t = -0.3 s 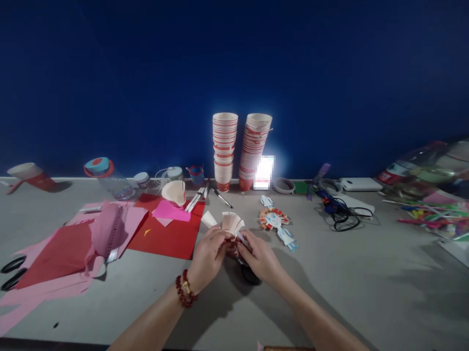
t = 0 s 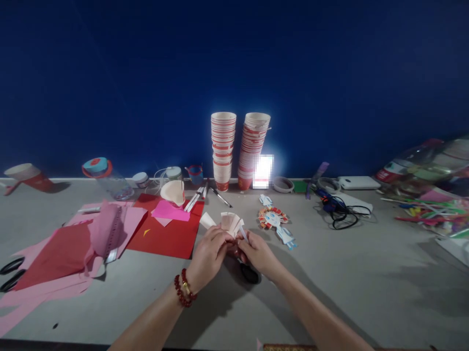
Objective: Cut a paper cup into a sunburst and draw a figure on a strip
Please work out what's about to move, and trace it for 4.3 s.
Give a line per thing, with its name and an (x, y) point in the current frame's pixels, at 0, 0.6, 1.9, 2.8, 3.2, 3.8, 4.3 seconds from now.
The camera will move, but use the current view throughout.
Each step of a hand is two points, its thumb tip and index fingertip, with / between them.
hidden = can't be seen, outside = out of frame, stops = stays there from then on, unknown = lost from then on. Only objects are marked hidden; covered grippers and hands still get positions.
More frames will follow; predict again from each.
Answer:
white and lilac marker pen: (244, 235) (242, 235) (230, 241) (234, 239) (241, 236) (242, 239) (249, 237)
left hand: (227, 243)/(236, 243) (227, 240)/(232, 241) (223, 238)/(229, 236) (228, 239)/(232, 235) (229, 239)/(236, 229) (230, 240)/(237, 231) (226, 235)/(230, 228)
right hand: (236, 240)/(239, 247) (237, 244)/(236, 245) (234, 243)/(231, 240) (236, 239)/(234, 241) (235, 237)/(237, 245) (235, 238)/(236, 250) (239, 237)/(243, 250)

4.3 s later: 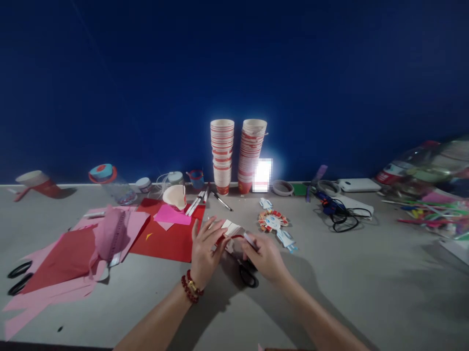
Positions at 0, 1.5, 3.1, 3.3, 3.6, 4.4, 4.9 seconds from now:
red and white paper cup cut into strips: (231, 232) (219, 228) (228, 236) (229, 235) (229, 236) (228, 235) (225, 234)
white and lilac marker pen: (249, 240) (245, 251) (244, 249) (245, 248) (246, 246) (247, 245) (243, 247)
left hand: (226, 237)/(230, 231) (222, 234)/(212, 218) (228, 240)/(228, 238) (226, 239)/(229, 234) (226, 240)/(228, 238) (225, 238)/(228, 233) (225, 236)/(228, 233)
right hand: (239, 239)/(244, 252) (230, 252)/(231, 255) (235, 251)/(228, 239) (235, 250)/(229, 238) (234, 251)/(228, 240) (233, 249)/(229, 246) (233, 248)/(228, 240)

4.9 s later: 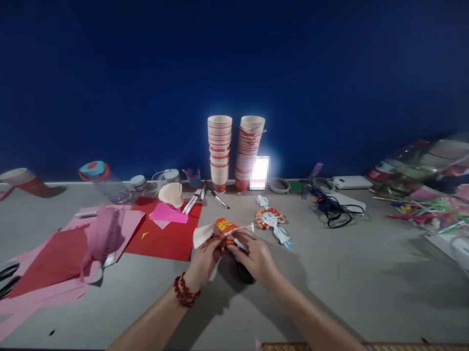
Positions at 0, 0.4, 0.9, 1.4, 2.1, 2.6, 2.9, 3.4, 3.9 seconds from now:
red and white paper cup cut into strips: (223, 232) (217, 226) (221, 225) (217, 225) (225, 231) (227, 222) (228, 221) (236, 222) (230, 224)
white and lilac marker pen: (240, 245) (260, 229) (247, 242) (268, 236) (244, 251) (237, 255) (237, 244) (231, 248) (229, 245)
left hand: (223, 234)/(225, 231) (215, 224)/(217, 230) (213, 224)/(221, 226) (215, 225)/(216, 221) (222, 230)/(226, 224) (230, 240)/(232, 234) (230, 240)/(225, 230) (224, 240)/(224, 229) (159, 261)/(179, 239)
right hand: (230, 246)/(225, 238) (246, 231)/(245, 230) (233, 241)/(231, 244) (248, 237)/(248, 236) (229, 253)/(230, 256) (235, 252)/(229, 255) (239, 248)/(232, 248) (234, 250)/(235, 251) (234, 248)/(237, 252)

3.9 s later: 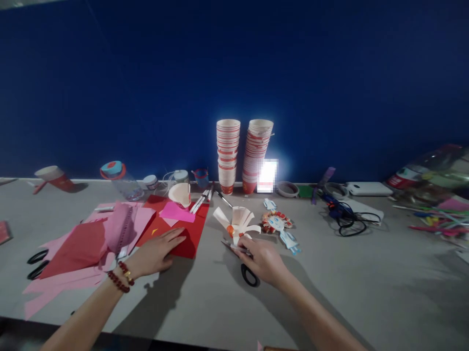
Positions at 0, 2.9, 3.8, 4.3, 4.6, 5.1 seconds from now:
red paper sheet: (171, 229) hidden (9, 253) hidden hidden hidden
magenta paper scrap: (177, 213) (177, 213) (160, 245) (99, 207) (75, 212) (75, 212)

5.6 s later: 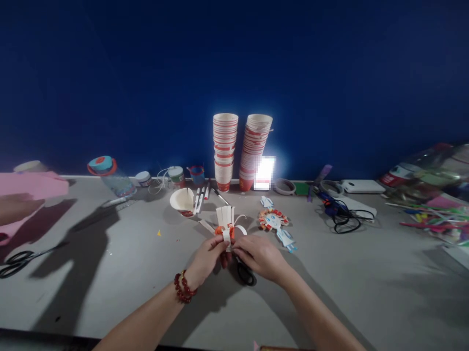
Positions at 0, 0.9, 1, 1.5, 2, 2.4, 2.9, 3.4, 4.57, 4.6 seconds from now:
red and white paper cup cut into strips: (225, 226) (229, 227) (228, 229) (229, 229) (227, 229) (230, 229) (232, 228) (234, 226) (233, 222) (233, 221)
left hand: (233, 240)/(233, 248) (238, 247)/(239, 247) (236, 245)/(236, 246) (235, 241)/(230, 248) (236, 244)/(232, 250) (233, 243)/(233, 252) stops

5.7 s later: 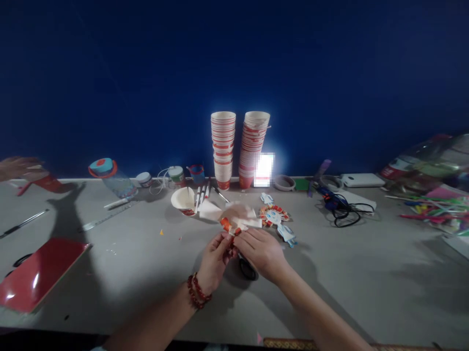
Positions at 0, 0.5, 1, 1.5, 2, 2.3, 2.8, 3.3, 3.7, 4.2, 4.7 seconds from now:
red and white paper cup cut into strips: (232, 220) (233, 221) (232, 220) (234, 219) (232, 217) (225, 222) (220, 234) (222, 228) (227, 232) (228, 232) (229, 235)
left hand: (232, 236)/(232, 239) (231, 234)/(230, 239) (231, 235)/(230, 238) (230, 233)/(230, 238) (227, 236)/(227, 234) (211, 220)/(230, 231) (221, 227)/(226, 230) (218, 223)/(226, 231) (226, 229)/(229, 235) (226, 229)/(234, 232) (228, 230)/(236, 228)
right hand: (237, 243)/(236, 244) (237, 240)/(237, 242) (234, 241)/(231, 240) (234, 242)/(233, 242) (236, 242)/(232, 241) (235, 246)/(231, 244) (235, 247)/(229, 246) (238, 248)/(232, 234) (240, 246)/(235, 237) (236, 246)/(235, 237) (234, 248)/(244, 255)

